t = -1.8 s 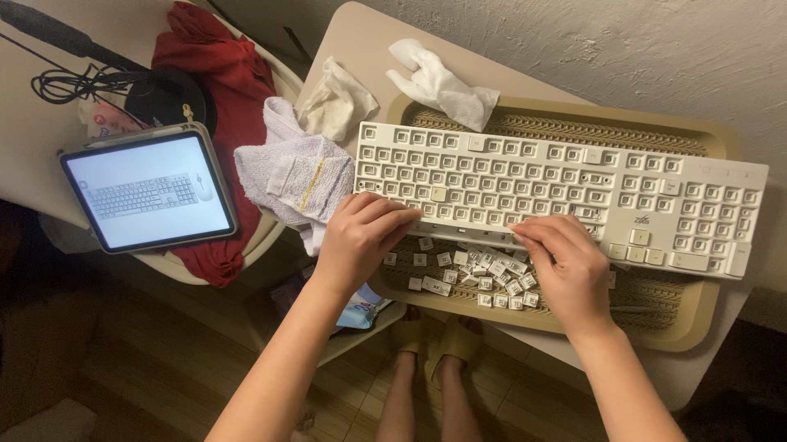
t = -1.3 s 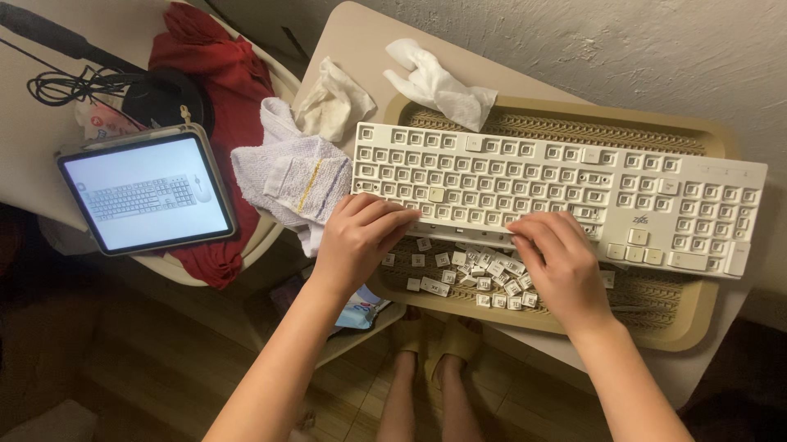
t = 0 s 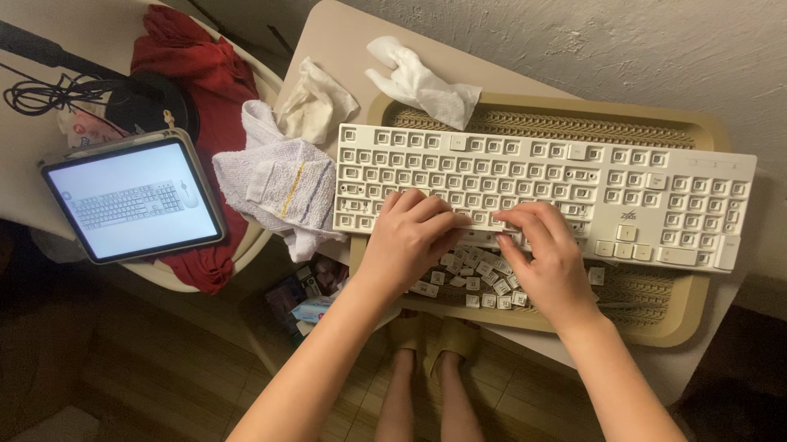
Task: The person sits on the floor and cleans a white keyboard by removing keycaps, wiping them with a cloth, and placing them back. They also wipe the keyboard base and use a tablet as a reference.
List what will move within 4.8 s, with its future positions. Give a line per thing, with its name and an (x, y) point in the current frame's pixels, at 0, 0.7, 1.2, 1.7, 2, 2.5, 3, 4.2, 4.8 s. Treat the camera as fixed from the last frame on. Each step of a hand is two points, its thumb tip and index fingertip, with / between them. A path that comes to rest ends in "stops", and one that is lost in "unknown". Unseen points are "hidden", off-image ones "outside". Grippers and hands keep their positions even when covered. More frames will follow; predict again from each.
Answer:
long white spacebar keycap: (473, 227) (475, 228) (472, 226) (472, 227) (471, 227) (470, 227) (472, 228) (444, 226) (445, 232)
left hand: (458, 236)/(465, 221) (456, 239)/(463, 222) (455, 233)/(459, 217) (456, 236)/(461, 219) (457, 236)/(461, 220) (456, 234)/(460, 221) (456, 235)/(462, 223) (393, 227)/(392, 217) (395, 234)/(398, 220)
right hand: (498, 239)/(498, 219) (497, 241)/(501, 222) (498, 258)/(500, 244) (498, 264)/(493, 238) (502, 264)/(494, 239) (505, 264)/(493, 239) (501, 252)/(503, 239) (496, 234)/(495, 228) (488, 247)/(492, 237)

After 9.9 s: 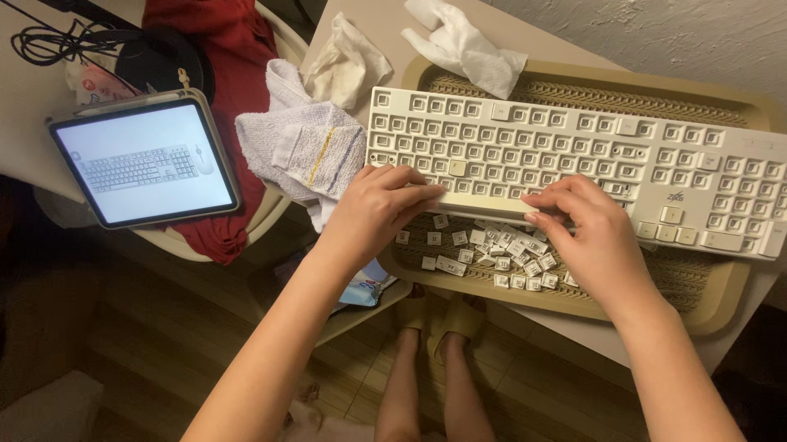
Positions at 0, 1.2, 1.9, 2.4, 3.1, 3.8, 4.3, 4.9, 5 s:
left hand: (427, 209)/(439, 190) (424, 206)/(428, 195) (418, 216)/(425, 193) (425, 207)/(427, 191) (422, 214)/(429, 193) (424, 203)/(424, 192) (424, 210)/(422, 199) stops

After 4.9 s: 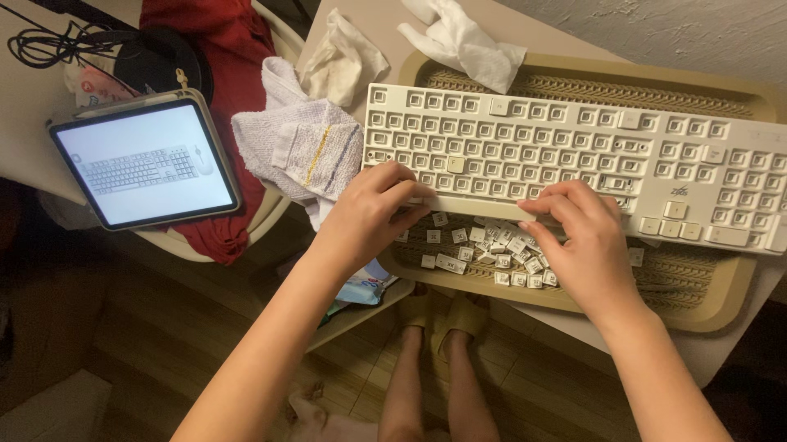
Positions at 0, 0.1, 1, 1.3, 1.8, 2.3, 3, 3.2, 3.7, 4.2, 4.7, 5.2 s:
left hand: (425, 213)/(426, 196) (426, 213)/(425, 196) (428, 207)/(426, 193) (420, 204)/(420, 189) (428, 209)/(420, 191) (420, 215)/(435, 191) (421, 219)/(439, 195) (421, 215)/(440, 190) (421, 219)/(441, 194) (462, 240)/(451, 231) (470, 214)/(471, 222) (466, 213)/(469, 215)
right hand: (525, 227)/(526, 209) (524, 225)/(526, 207) (511, 221)/(523, 209) (508, 217)/(518, 202) (508, 222)/(520, 204) (508, 220)/(514, 202) (501, 224)/(498, 199) (498, 223)/(495, 198) (500, 224)/(495, 203) (517, 227)/(484, 205) (515, 230)/(485, 210) (513, 230)/(496, 208)

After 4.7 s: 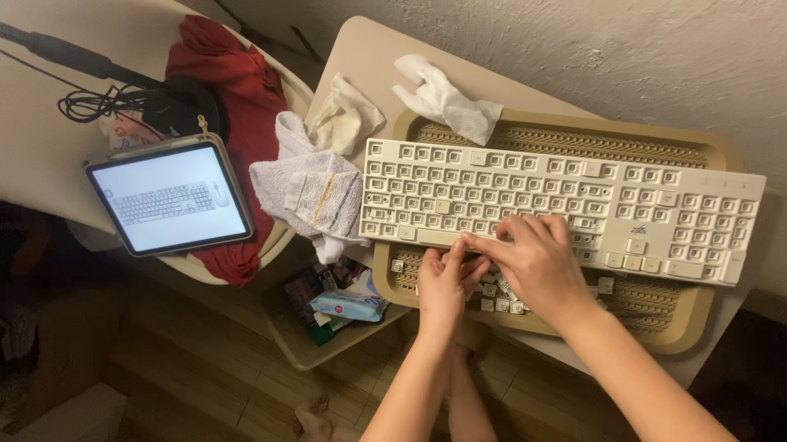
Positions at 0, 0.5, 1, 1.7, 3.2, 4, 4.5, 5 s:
left hand: (457, 240)/(459, 247) (452, 239)/(456, 241) (422, 229)/(449, 238) (423, 225)/(442, 235) (424, 220)/(448, 228) (421, 221)/(445, 227) (440, 227)/(446, 228) (430, 240)/(441, 231)
right hand: (496, 255)/(468, 237) (494, 255)/(477, 236) (503, 250)/(486, 268) (509, 236)/(495, 249) (516, 231)/(496, 239) (512, 235)/(493, 247) (503, 234)/(492, 245) (468, 248)/(469, 226)

